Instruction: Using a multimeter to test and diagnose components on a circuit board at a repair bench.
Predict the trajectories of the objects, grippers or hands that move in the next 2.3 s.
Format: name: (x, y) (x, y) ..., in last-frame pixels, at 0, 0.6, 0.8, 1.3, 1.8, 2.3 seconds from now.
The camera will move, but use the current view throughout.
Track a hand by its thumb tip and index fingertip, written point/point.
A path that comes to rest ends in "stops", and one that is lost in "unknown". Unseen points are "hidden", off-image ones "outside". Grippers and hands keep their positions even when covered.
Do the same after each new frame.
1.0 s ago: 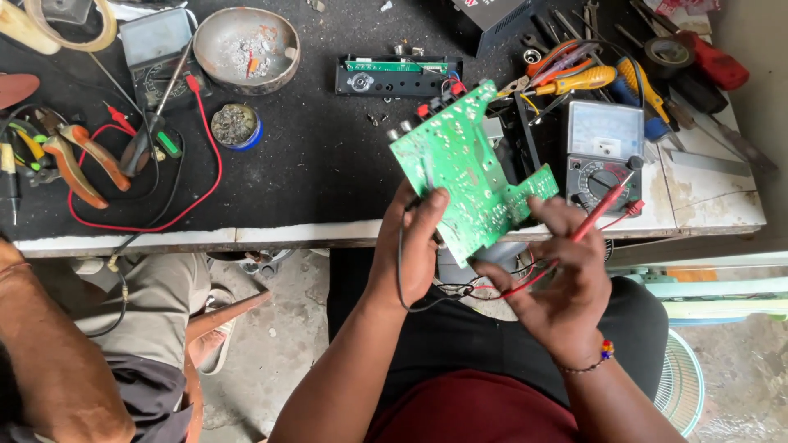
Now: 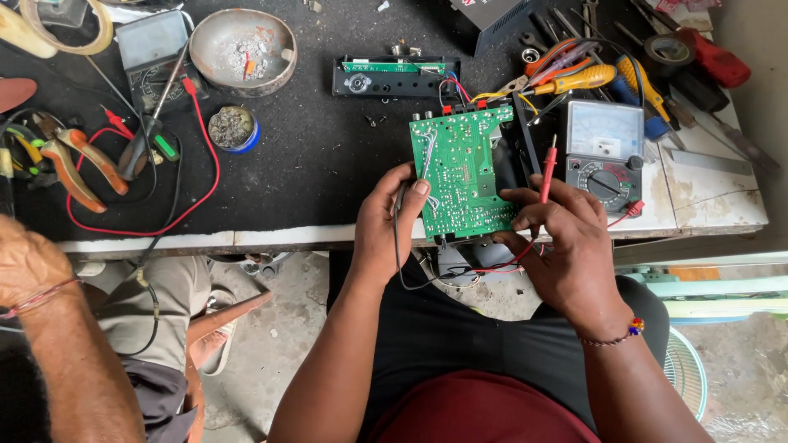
red multimeter probe: (548, 172) (531, 175) (527, 177) (530, 179) (603, 188) (567, 203)
black multimeter probe: (400, 199) (405, 193) (406, 193) (408, 196) (369, 173) (421, 200)
left hand: (424, 186)/(431, 167) (426, 186)/(425, 165) (426, 187)/(424, 167) (436, 187)/(422, 166) (375, 184)/(363, 146) (441, 192)/(445, 176)
right hand: (499, 233)/(522, 231) (507, 219)/(508, 225) (501, 220)/(503, 226) (491, 222)/(496, 221) (570, 239)/(562, 212) (572, 248)/(580, 213)

